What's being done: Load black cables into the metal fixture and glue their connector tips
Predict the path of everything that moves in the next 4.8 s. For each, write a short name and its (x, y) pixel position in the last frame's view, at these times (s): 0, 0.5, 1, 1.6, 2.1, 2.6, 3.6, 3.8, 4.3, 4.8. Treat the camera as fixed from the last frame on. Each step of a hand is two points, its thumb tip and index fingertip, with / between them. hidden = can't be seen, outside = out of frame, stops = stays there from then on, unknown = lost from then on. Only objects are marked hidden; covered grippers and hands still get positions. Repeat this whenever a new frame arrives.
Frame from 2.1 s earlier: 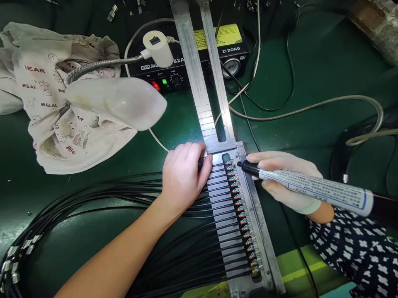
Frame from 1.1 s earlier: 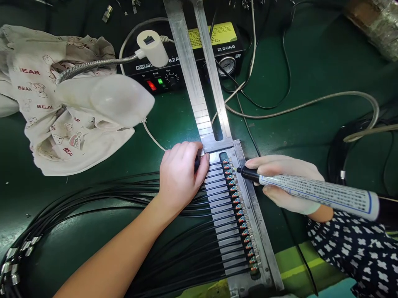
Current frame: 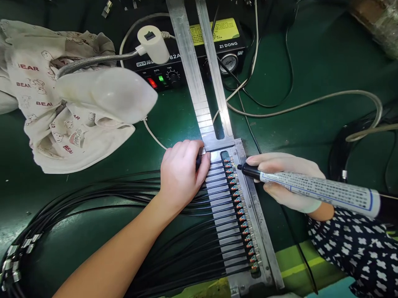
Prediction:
glue dispenser pen with white printed barrel: (312, 187) (312, 188) (316, 190) (312, 188) (319, 200) (319, 199) (319, 195) (317, 194) (321, 197) (321, 197)
right hand: (259, 185)/(260, 170) (257, 186)/(258, 171) (261, 188)/(260, 174) (260, 183)/(259, 170) (263, 196)/(263, 183) (263, 195)/(262, 182) (263, 193)/(261, 179) (261, 190)/(261, 178) (264, 194)/(261, 181) (265, 196)/(263, 179)

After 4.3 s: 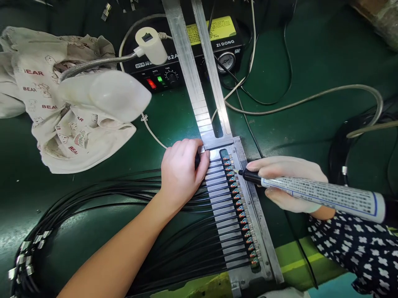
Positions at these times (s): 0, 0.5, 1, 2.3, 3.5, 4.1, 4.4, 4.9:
right hand: (260, 190)/(258, 177) (262, 192)/(260, 176) (261, 197)/(260, 182) stops

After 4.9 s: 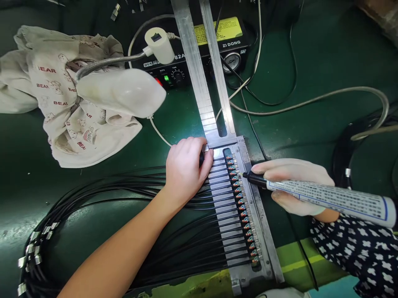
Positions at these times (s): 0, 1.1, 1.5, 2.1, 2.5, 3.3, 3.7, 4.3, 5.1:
glue dispenser pen with white printed barrel: (323, 195) (325, 196) (326, 198) (327, 210) (326, 209) (328, 210) (329, 209) (326, 205) (327, 208)
right hand: (265, 196)/(265, 178) (267, 197)/(266, 177) (269, 197)/(267, 180) (268, 206)/(267, 187) (267, 204)/(267, 187) (268, 206)/(267, 189) (270, 205)/(269, 188) (269, 202)/(267, 186) (268, 205)/(267, 185)

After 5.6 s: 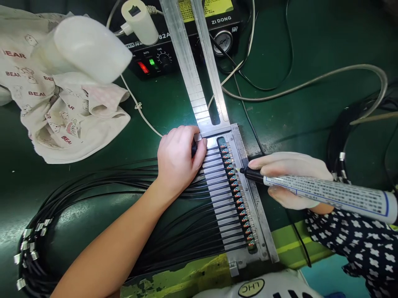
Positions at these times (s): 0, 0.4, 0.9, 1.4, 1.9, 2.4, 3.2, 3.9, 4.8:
glue dispenser pen with white printed barrel: (321, 190) (323, 204) (323, 201) (325, 204) (322, 200) (322, 199) (326, 204) (326, 210) (327, 208)
right hand: (263, 195)/(262, 171) (264, 202)/(264, 182) (263, 200)/(263, 181) (263, 203)/(264, 183) (261, 200)/(262, 179) (262, 201)/(263, 177) (265, 204)/(266, 182) (266, 206)/(264, 192) (268, 206)/(265, 190)

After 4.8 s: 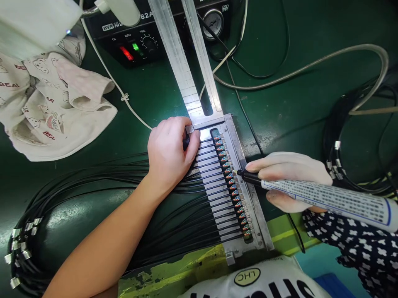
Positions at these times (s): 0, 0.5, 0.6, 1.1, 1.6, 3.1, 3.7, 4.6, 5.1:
glue dispenser pen with white printed barrel: (320, 195) (320, 193) (321, 194) (322, 197) (327, 209) (325, 204) (324, 205) (324, 205) (329, 224)
right hand: (261, 196)/(258, 180) (261, 194)/(260, 177) (263, 195)/(260, 179) (264, 197)/(260, 184) (267, 204)/(264, 190) (266, 202)/(264, 187) (267, 199)/(262, 187) (262, 202)/(261, 184) (270, 216)/(268, 202)

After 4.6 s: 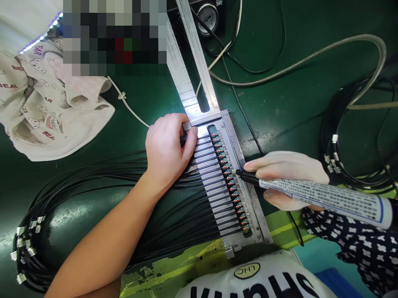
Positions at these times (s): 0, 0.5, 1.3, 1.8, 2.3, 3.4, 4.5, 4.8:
glue dispenser pen with white printed barrel: (317, 195) (321, 212) (326, 214) (323, 209) (322, 207) (321, 207) (341, 230) (325, 224)
right hand: (257, 194)/(256, 177) (265, 207)/(263, 194) (266, 212)/(263, 195) (265, 206)/(262, 191) (264, 202)/(260, 190) (264, 202)/(259, 190) (284, 222)/(274, 205) (267, 217)/(264, 204)

